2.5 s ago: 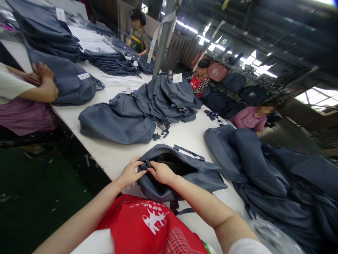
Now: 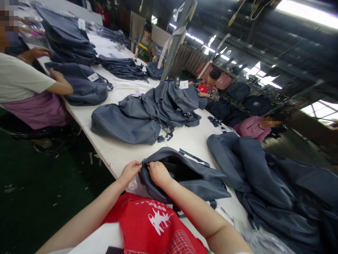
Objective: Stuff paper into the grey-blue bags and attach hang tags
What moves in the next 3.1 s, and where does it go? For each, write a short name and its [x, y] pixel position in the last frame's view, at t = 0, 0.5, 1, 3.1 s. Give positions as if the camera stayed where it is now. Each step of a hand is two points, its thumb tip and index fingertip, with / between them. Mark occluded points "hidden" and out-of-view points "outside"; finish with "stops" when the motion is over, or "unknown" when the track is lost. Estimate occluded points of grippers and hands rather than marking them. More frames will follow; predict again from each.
left hand: [143, 165]/[142, 167] [142, 168]/[144, 169] [140, 168]/[142, 169] [213, 196]/[209, 194]
right hand: [149, 168]/[150, 170] [145, 165]/[141, 162] [149, 170]/[142, 163] [203, 214]/[198, 207]

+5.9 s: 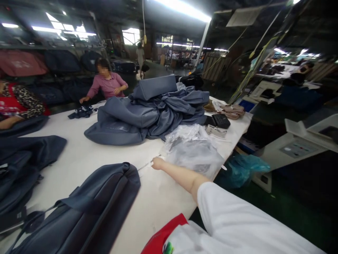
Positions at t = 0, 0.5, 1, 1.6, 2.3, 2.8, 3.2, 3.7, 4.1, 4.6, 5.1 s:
black and white hang tags: hidden hidden [145, 168] outside outside outside outside outside outside outside outside
right hand: [152, 165]/[153, 162] [167, 153]/[166, 151] [152, 161]/[149, 163] [100, 233]/[96, 227] outside outside outside outside [83, 226]/[87, 229] outside outside

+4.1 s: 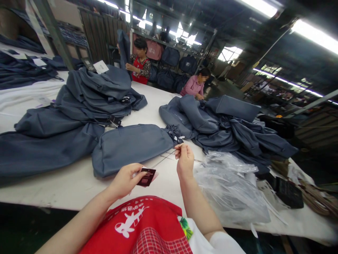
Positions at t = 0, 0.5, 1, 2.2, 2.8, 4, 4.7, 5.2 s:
grey-blue bag: [132, 147] [132, 147] [132, 147] [133, 154] [135, 157] [135, 164] stops
black and white hang tags: [146, 176] [144, 174] [132, 179] [86, 157] [101, 163] [124, 183] [125, 170] [132, 169]
left hand: [146, 171]/[147, 174] [142, 166]/[142, 167] [139, 161]/[135, 153] [80, 142]/[83, 148] [105, 144]/[106, 147] [132, 159]/[128, 171] [124, 152]/[119, 161] [128, 155]/[128, 166]
right hand: [179, 146]/[174, 150] [153, 158]/[151, 160] [151, 151]/[148, 156] [118, 131]/[122, 132] [130, 148]/[132, 155] [136, 163]/[133, 163] [141, 157]/[135, 152] [132, 177]/[128, 174]

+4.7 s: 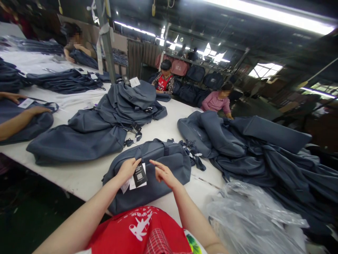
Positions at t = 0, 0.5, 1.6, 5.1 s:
grey-blue bag: [148, 171] [148, 171] [136, 172] hidden
black and white hang tags: [139, 176] [145, 178] [125, 167] hidden
left hand: [141, 159]/[135, 167] [144, 163]/[142, 174] [127, 152]/[122, 159] unknown
right hand: [156, 167]/[151, 161] [144, 187]/[141, 181] [156, 171]/[156, 171] [208, 166]/[208, 164]

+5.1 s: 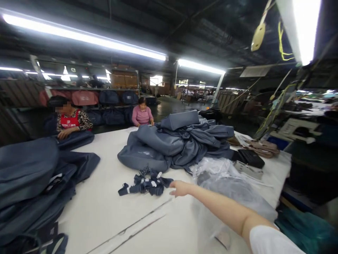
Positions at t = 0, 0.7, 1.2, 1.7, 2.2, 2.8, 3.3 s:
grey-blue bag: [158, 141] [158, 151] [158, 244] [158, 237] outside outside outside
right hand: [171, 192]/[170, 188] [162, 164]/[164, 163] [175, 213]/[174, 211] [168, 207]/[169, 205] [169, 235]/[166, 231] outside outside

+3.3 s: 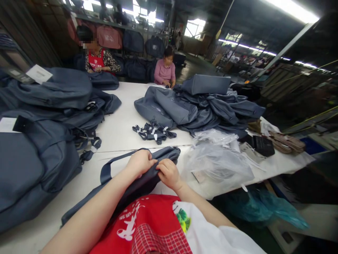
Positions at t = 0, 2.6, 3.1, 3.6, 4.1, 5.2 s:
grey-blue bag: [129, 183] [118, 179] [120, 175] [122, 172] [119, 175] [105, 187]
bundled dark strap with white band: [139, 131] [139, 131] [139, 131] [127, 153] [107, 186] [113, 193]
left hand: [155, 160]/[150, 163] [89, 206]/[82, 212] unknown

